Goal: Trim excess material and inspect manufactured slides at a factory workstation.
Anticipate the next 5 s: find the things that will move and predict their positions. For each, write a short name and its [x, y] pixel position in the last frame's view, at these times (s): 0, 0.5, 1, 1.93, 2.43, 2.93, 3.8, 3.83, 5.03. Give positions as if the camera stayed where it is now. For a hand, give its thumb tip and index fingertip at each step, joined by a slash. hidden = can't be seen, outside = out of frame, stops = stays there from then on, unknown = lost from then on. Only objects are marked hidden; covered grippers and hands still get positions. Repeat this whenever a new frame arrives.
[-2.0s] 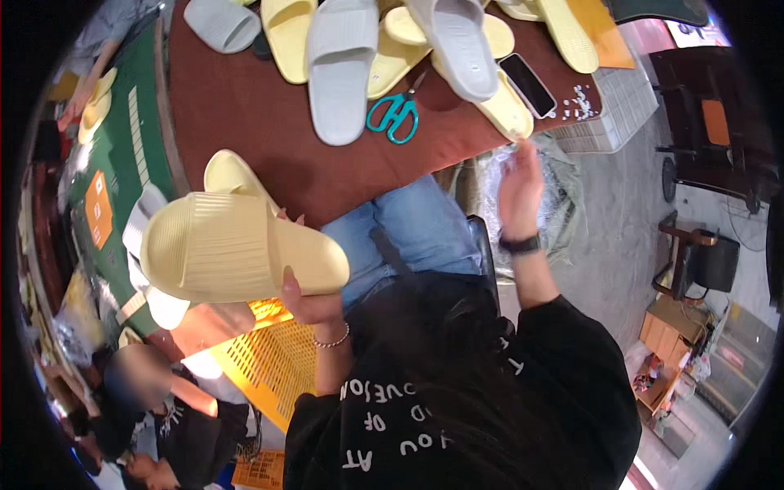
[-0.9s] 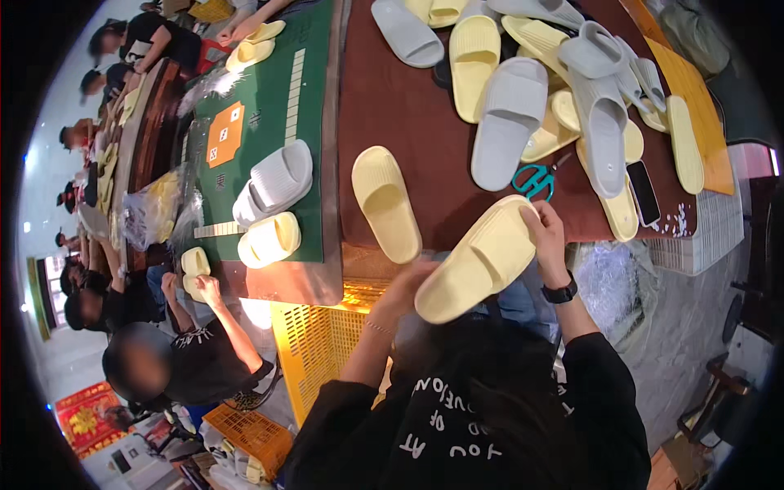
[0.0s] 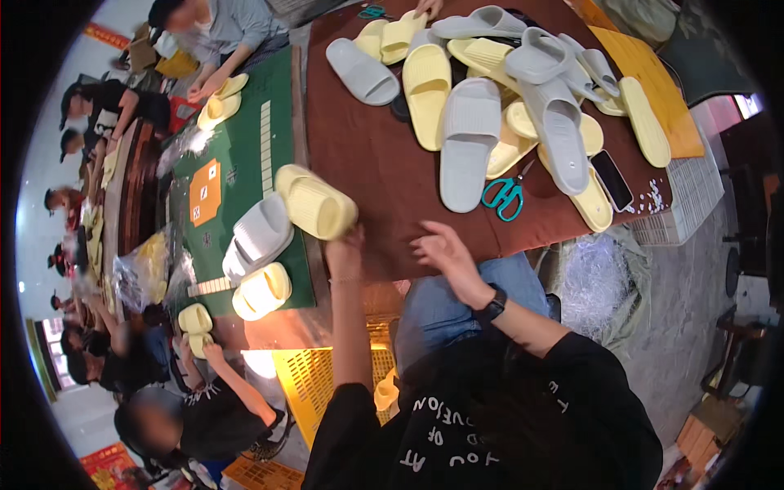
yellow slide: [322, 208] [292, 154] stops
yellow slide: [298, 187] [272, 171] stops
teal scissors: [507, 194] [521, 202] [520, 271] [471, 204] [461, 175] stops
grey slide: [469, 143] [476, 120] [414, 180] [364, 218] [350, 237] stops
grey slide: [557, 132] [557, 132] [557, 132] [557, 132] [417, 234] [415, 236] [417, 229] [419, 231] [479, 248]
small white size sticker: hidden hidden [514, 219] [514, 219] [514, 219] [514, 219] [448, 289] [450, 289] [477, 312]
left hand: [336, 224]/[343, 215] [498, 152]/[495, 128] [464, 183]/[458, 185] [367, 217]/[367, 226] [281, 214]/[288, 222] [465, 308]/[470, 308] [451, 305]/[421, 285] [452, 306]/[421, 286] [471, 327]/[451, 296]
right hand: [429, 243]/[424, 227] [509, 213]/[519, 210] [519, 279]/[521, 276] [470, 191]/[457, 202] [425, 255]/[424, 221] [469, 333]/[462, 337] [465, 297]/[459, 282] [465, 298]/[459, 285] [483, 318]/[483, 305]

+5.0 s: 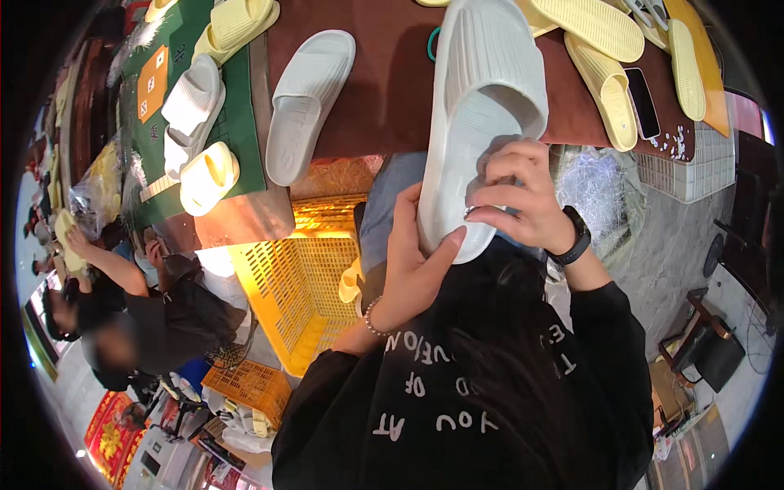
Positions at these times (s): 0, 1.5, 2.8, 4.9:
grey slide: [309, 105] [309, 105] [309, 105] [217, 67]
grey slide: [484, 122] [493, 130] [471, 157] [241, 31]
left hand: [459, 230]/[434, 184] [461, 230]/[442, 188] [393, 190]/[397, 163] [252, 88]/[251, 92]
right hand: [475, 219]/[478, 202] [477, 223]/[481, 204] [578, 123]/[576, 97] [459, 159]/[447, 150]

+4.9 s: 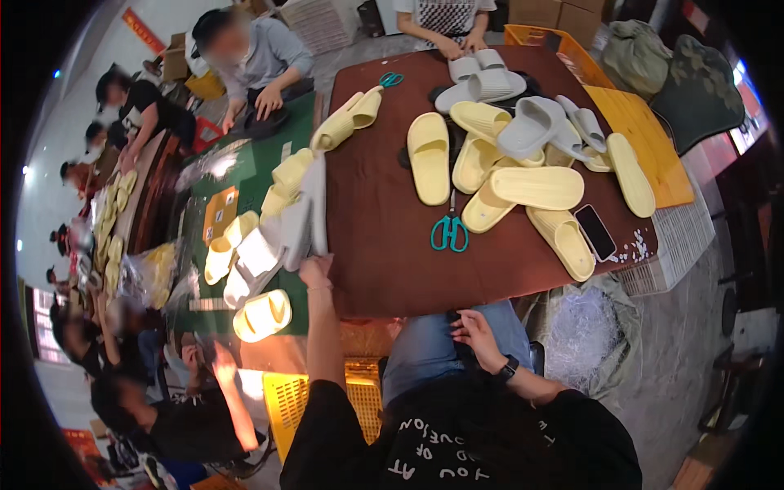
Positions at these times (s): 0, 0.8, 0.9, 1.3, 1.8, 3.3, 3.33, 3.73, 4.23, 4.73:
teal scissors: [450, 227] [461, 234] [465, 244] [488, 290] [442, 317] [469, 255] stops
grey slide: [295, 228] [299, 212] stops
grey slide: [316, 206] [319, 189] stops
yellow slide: [429, 157] [429, 157] [429, 157] [428, 220] [356, 270] [353, 278] stops
yellow slide: [481, 122] [481, 122] [481, 122] [481, 122] [481, 122] [481, 122] [481, 122] [402, 215] [432, 238] [426, 246]
small white size sticker: hidden hidden hidden hidden [436, 211] [436, 211] [436, 211] [432, 227] [428, 248] [419, 288]
left hand: [316, 252]/[314, 255] [436, 206]/[426, 202] [439, 196]/[430, 199] [421, 264]/[419, 270] [369, 286]/[352, 274] [419, 260]/[414, 256] [417, 252]/[407, 249] [392, 224]/[379, 231] [414, 250]/[403, 240] [427, 279]/[435, 280]
right hand: [462, 318]/[455, 313] [455, 246]/[468, 238] [459, 257]/[474, 247] [486, 307]/[494, 299] [443, 325]/[431, 324] [628, 349]/[630, 354] [631, 355]/[634, 362] [548, 306]/[559, 295] [451, 290]/[467, 252] [460, 292]/[467, 261]

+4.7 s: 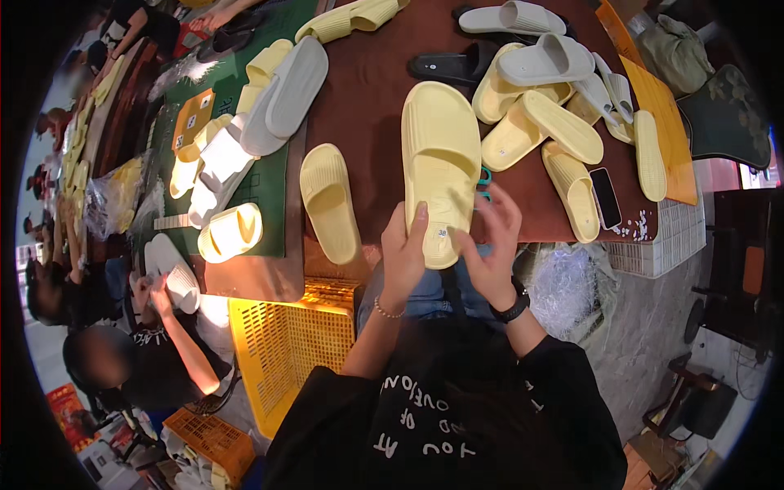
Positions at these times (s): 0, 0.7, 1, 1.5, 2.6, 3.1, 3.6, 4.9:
yellow slide: [330, 202] [330, 202] [330, 202] [330, 202] [330, 202] [330, 202] [330, 202] [318, 174]
yellow slide: [441, 169] [435, 161] [381, 158] [368, 172] [426, 169] [385, 170] [416, 193] [354, 229]
small white size sticker: [441, 233] [445, 240] [455, 237] [458, 237] [455, 259] hidden hidden hidden
left hand: [422, 206]/[430, 209] [427, 219]/[427, 213] [430, 245]/[401, 213] [443, 256]/[402, 219] [448, 241]/[431, 223] [388, 234]/[367, 219] [404, 250]/[395, 237] [368, 248]/[365, 238]
right hand: [463, 229]/[479, 194] [452, 252]/[463, 237] [451, 247]/[469, 229] [455, 240]/[473, 229] [464, 266]/[477, 258] [630, 243]/[623, 236] [617, 231]/[622, 247] [393, 240]/[389, 228]

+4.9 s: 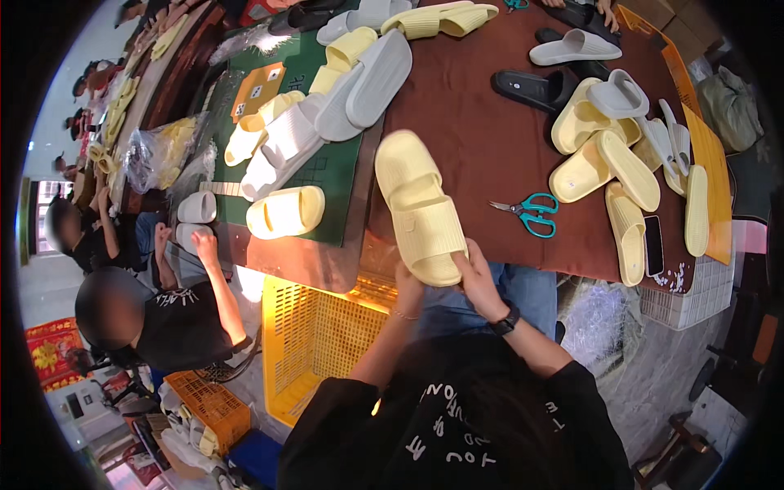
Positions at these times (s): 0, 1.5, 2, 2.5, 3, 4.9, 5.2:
teal scissors: [530, 212] [534, 312] [512, 315] [514, 298] [511, 290] [563, 213] [563, 213]
yellow slide: [405, 171] [273, 95] stops
yellow slide: [429, 233] [285, 75] stops
yellow slide: [578, 119] [578, 119] [578, 119] [492, 210] [472, 209] stops
yellow slide: [586, 168] [481, 189] [545, 230] [545, 230] [545, 230] [513, 224] [519, 222]
left hand: [431, 252]/[428, 241] [448, 227]/[447, 227] [485, 210]/[477, 190] [463, 222]/[447, 216] [497, 230]/[491, 221] [510, 282]/[499, 284] [511, 270]/[509, 274]
right hand: [462, 250]/[459, 237] [526, 322]/[519, 309] [523, 344]/[485, 310] [530, 308]/[484, 293] [520, 287]/[486, 292] [593, 320]/[606, 313] [527, 276]/[529, 262]

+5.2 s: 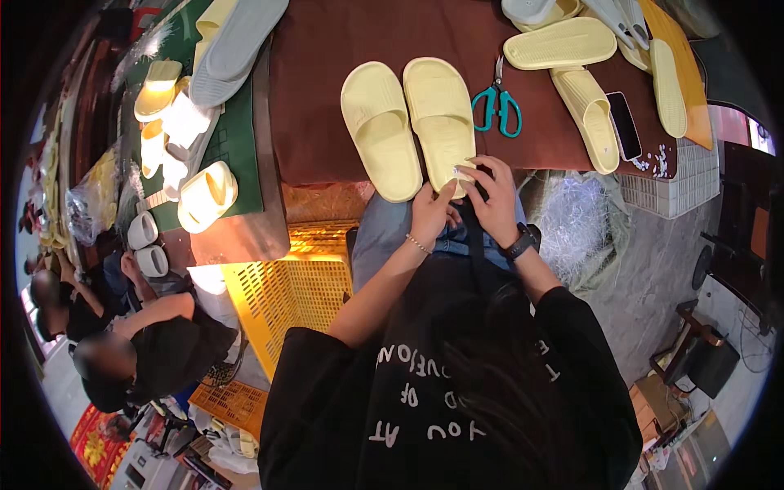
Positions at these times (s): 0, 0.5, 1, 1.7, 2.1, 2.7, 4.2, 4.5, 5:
yellow slide: [380, 130] [380, 130] [380, 130] [380, 130] [380, 130] [380, 130] [342, 148] [338, 145] [339, 119]
yellow slide: [440, 125] [438, 126] [438, 127] [445, 129] [445, 130] [451, 125] [433, 98] [377, 95] [381, 84]
left hand: [452, 181]/[453, 186] [452, 183]/[453, 185] [454, 182]/[458, 180] [465, 190]/[465, 184] [462, 188]/[465, 184] [460, 192]/[457, 187] [347, 174]/[290, 133] [373, 161]/[306, 131] [355, 140]/[320, 99]
right hand: [470, 184]/[468, 168] [466, 183]/[464, 170] [466, 176]/[471, 167] [473, 183]/[479, 173] [471, 178]/[477, 170] [649, 172]/[640, 169] [442, 94]/[489, 62] [357, 121]/[405, 73] [456, 130]/[479, 99]

